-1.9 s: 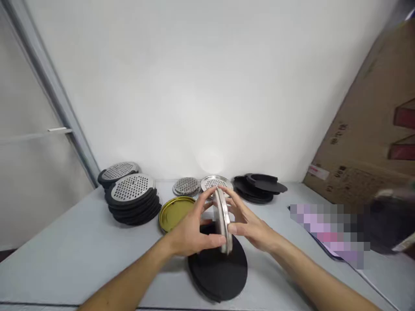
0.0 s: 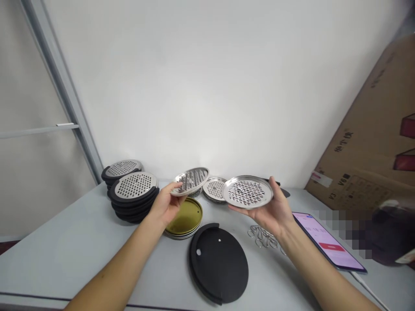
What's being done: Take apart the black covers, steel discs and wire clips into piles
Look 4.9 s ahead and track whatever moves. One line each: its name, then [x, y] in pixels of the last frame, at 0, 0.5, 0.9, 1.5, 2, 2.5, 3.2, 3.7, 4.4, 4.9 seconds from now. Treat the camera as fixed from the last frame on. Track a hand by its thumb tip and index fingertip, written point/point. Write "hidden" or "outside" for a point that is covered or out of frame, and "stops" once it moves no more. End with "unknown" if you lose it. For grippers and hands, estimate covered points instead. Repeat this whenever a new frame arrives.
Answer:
perforated steel lid with rim: [248, 192] [221, 188] stops
shallow round metal tray: [190, 182] [192, 186] [216, 208] [209, 206] [187, 212] [185, 213] [176, 213] [182, 218] [176, 207] [176, 207]
flat perforated steel disc: [191, 181] [192, 187] [212, 209] [208, 208] [235, 207] [240, 240] [245, 237] [183, 187] [190, 184] [190, 184]
round black cover: [219, 263] [219, 263] [219, 263] [219, 263] [219, 263] [219, 263] [219, 263] [219, 263] [216, 231] [218, 224]
left hand: [183, 185]/[181, 179] [187, 186]/[180, 171] [208, 207]/[202, 183] [197, 190]/[199, 179] [175, 195]/[183, 188] [183, 202]/[182, 194] [203, 214]/[208, 210] [198, 209]/[199, 213] [204, 201]/[206, 198] [204, 197]/[208, 199]
right hand: [266, 178]/[245, 178] [227, 194]/[228, 197] [225, 204]/[221, 200] [224, 209]/[219, 210] [246, 188]/[244, 192] [235, 232]/[230, 215] [241, 214]/[239, 215] [187, 182]/[186, 186] [236, 232]/[220, 219] [239, 208]/[233, 211]

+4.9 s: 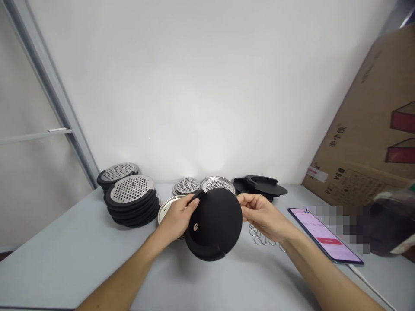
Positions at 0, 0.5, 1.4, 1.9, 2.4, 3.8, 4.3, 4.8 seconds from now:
round black cover: [215, 225] [209, 245] [206, 268] [203, 267] [203, 272] [255, 179] stops
small wire clip: hidden [231, 213] [218, 222] [214, 225] [212, 225] hidden [228, 223] [218, 219]
left hand: [200, 197]/[205, 199] [201, 202]/[216, 194] [212, 220]/[217, 220] [211, 225]/[213, 223] [212, 227]/[213, 224] [290, 192]/[287, 198] [245, 186]/[247, 189] [218, 223]/[222, 219]
right hand: [235, 207]/[230, 210] [233, 218]/[247, 234] [228, 228]/[219, 225] [228, 236]/[219, 230] [224, 236]/[217, 233] [236, 294]/[229, 306] [231, 224]/[232, 230] [222, 219]/[218, 221]

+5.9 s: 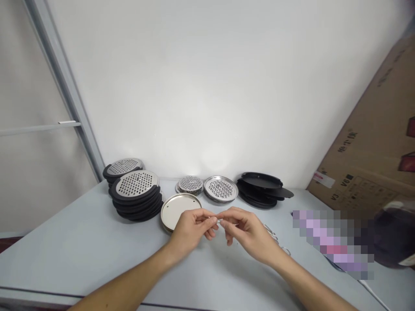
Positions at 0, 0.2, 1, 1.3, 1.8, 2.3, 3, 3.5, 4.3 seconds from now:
small wire clip: [217, 219] [217, 223] [215, 215] [215, 214] [267, 232] hidden hidden hidden hidden
small wire ring: [220, 220] [220, 224] hidden hidden [263, 203] [263, 227] hidden hidden hidden
black cover with perforated steel tin: [135, 186] [135, 186] [135, 186] [135, 186] [135, 186] [135, 186] [133, 184] [131, 173] [219, 239]
left hand: [219, 218]/[220, 222] [218, 218]/[214, 222] [215, 226]/[220, 223] [216, 224]/[218, 222] [268, 233]/[272, 239] [175, 178]/[175, 176] [114, 178]/[111, 183] [117, 166]/[120, 170] [210, 214]/[207, 227]
right hand: [222, 221]/[215, 220] [220, 226]/[216, 233] [222, 221]/[211, 217] [216, 213]/[206, 214] [269, 201]/[267, 204] [269, 227]/[272, 231] [248, 210]/[246, 210] [243, 207]/[241, 209] [249, 215]/[242, 217]

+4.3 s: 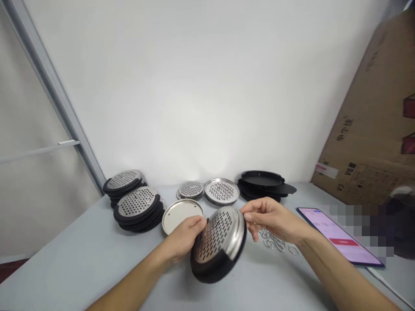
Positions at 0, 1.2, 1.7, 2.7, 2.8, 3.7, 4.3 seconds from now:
black cover with perforated steel tin: [219, 244] [217, 282] [217, 289] [222, 301] [225, 302] [224, 283] [224, 283]
small wire clip with ring: hidden [217, 237] [217, 244] [213, 252] [207, 250] [220, 223] [224, 232]
left hand: [209, 219]/[207, 233] [218, 251]/[218, 231] [218, 262]/[218, 244] [227, 274]/[225, 259] [230, 273]/[227, 259] [217, 225]/[217, 221] [225, 239]/[223, 231]
right hand: [246, 216]/[240, 219] [228, 239]/[222, 238] [233, 254]/[218, 246] [216, 251]/[213, 265] [214, 245]/[211, 257] [224, 223]/[224, 222] [222, 224]/[219, 226]

